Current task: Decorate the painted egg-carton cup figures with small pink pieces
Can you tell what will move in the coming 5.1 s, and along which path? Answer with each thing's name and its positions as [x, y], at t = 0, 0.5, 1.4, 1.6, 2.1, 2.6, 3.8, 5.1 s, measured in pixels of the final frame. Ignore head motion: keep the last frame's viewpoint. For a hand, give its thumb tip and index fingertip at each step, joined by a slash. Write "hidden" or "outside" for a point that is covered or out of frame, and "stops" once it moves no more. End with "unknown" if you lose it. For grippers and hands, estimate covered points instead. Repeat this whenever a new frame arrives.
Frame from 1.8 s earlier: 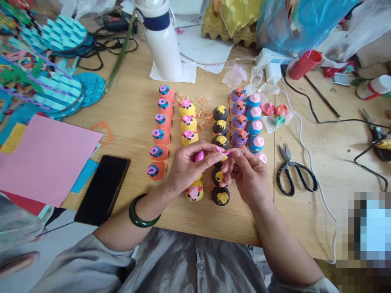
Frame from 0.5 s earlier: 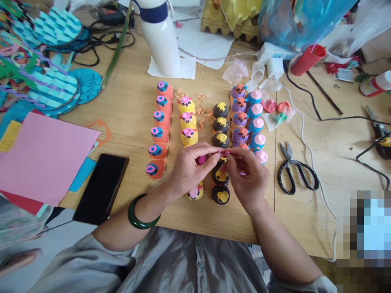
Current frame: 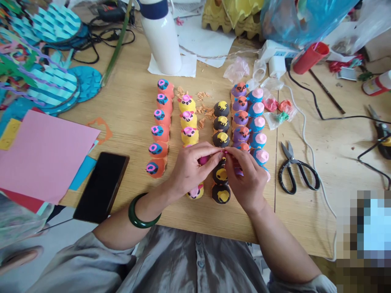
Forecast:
pink clay lump: [203, 160] [203, 163] [201, 160] [200, 159] [199, 156] [197, 153] [199, 156] [199, 156]
left hand: [224, 154]/[229, 154] [221, 155]/[222, 163] [220, 153]/[230, 152] [216, 153]/[229, 144] [217, 144]/[219, 158] [223, 151]/[223, 154] [224, 150]/[225, 149] [222, 149]/[225, 151]
right hand: [229, 157]/[221, 149] [226, 159]/[217, 149] [225, 152]/[224, 156] [227, 152]/[226, 157] [226, 152]/[225, 156] [224, 152]/[224, 159] [226, 151]/[225, 155] [223, 153]/[222, 162]

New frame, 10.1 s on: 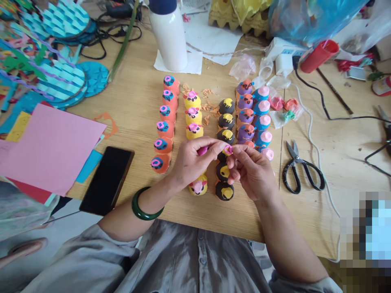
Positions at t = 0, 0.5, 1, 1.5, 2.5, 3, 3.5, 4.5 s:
pink clay lump: [203, 151] [189, 135] [160, 169] [172, 182] [175, 180] [176, 179] [175, 170] [215, 221]
small pink clay ring: [228, 151] [214, 163] [198, 167] [195, 165] [197, 165] [196, 167] [193, 159] [193, 159]
left hand: [227, 142]/[228, 148] [208, 121]/[215, 128] [177, 157]/[187, 156] [186, 171]/[194, 160] [194, 171]/[198, 160] [196, 171]/[196, 158] [193, 164]/[196, 148] [211, 224]/[213, 214]
right hand: [234, 146]/[231, 153] [213, 166]/[215, 166] [194, 168]/[198, 171] [195, 164]/[196, 164] [201, 167]/[195, 163] [208, 164]/[201, 157] [237, 164]/[232, 154] [212, 228]/[212, 212]

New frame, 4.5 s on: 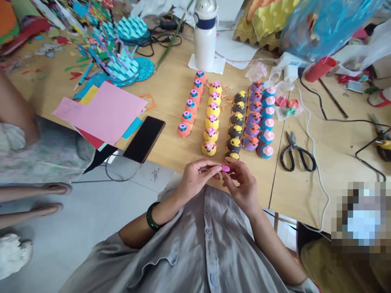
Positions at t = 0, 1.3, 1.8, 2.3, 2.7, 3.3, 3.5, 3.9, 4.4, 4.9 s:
pink clay lump: [225, 168] [222, 176] [222, 177] [223, 171] [223, 174] [210, 165] [214, 166] [216, 168] [218, 171] [214, 171]
small pink clay ring: hidden hidden hidden hidden hidden [235, 166] [234, 167] [233, 168] [228, 172] [226, 170]
left hand: [223, 168]/[223, 167] [222, 171]/[224, 172] [223, 174]/[223, 174] [224, 174]/[229, 170] [225, 176]/[229, 169] [218, 164]/[223, 161] [215, 159]/[221, 160] [222, 164]/[226, 158] [232, 175]/[234, 165] [227, 171]/[231, 165]
right hand: [223, 173]/[223, 163] [224, 170]/[220, 178] [225, 171]/[217, 180] [231, 171]/[230, 164] [227, 177]/[226, 176] [240, 167]/[236, 166] [237, 169]/[236, 166] [238, 167]/[234, 169] [233, 169]/[230, 175] [229, 171]/[225, 177]

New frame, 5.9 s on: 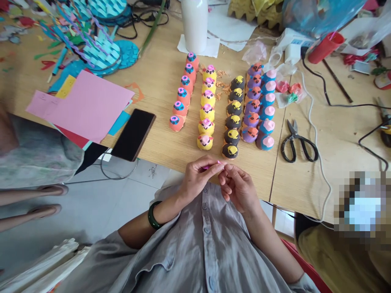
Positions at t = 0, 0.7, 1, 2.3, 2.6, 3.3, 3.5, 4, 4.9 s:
small pink clay ring: [219, 163] [220, 162] [217, 163] [218, 162] [218, 162] [223, 167] [222, 168] [221, 169] [220, 171]
left hand: [223, 165]/[226, 165] [224, 165]/[225, 160] [223, 166]/[224, 167] [224, 164]/[223, 164] [221, 164]/[223, 164] [225, 167]/[224, 170] [225, 167]/[225, 171] [221, 164]/[224, 173] [221, 168]/[217, 180]
right hand: [226, 164]/[222, 172] [224, 165]/[221, 171] [225, 165]/[222, 173] [223, 167]/[222, 168] [225, 165]/[223, 167] [227, 168]/[222, 165] [224, 170]/[222, 165] [224, 169]/[221, 165] [221, 173]/[217, 171]

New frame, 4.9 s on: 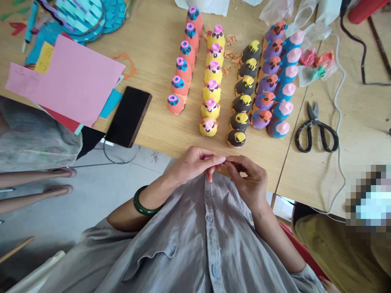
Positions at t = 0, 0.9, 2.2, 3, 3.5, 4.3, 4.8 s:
pink clay lump: hidden [206, 157] [200, 150] [189, 129] [189, 128] [190, 125] [183, 125]
small pink clay ring: [225, 161] [226, 156] [220, 149] [207, 122] stops
left hand: [227, 157]/[221, 171] [226, 155]/[225, 163] [219, 148]/[219, 152] [206, 120]/[207, 116] [204, 116]/[208, 118] [210, 116]/[208, 116] [200, 114]/[202, 109]
right hand: [226, 163]/[222, 161] [229, 159]/[226, 153] [221, 149]/[218, 150] [211, 121]/[209, 123] [223, 128]/[211, 119] [226, 137]/[213, 128] [227, 140]/[216, 129]

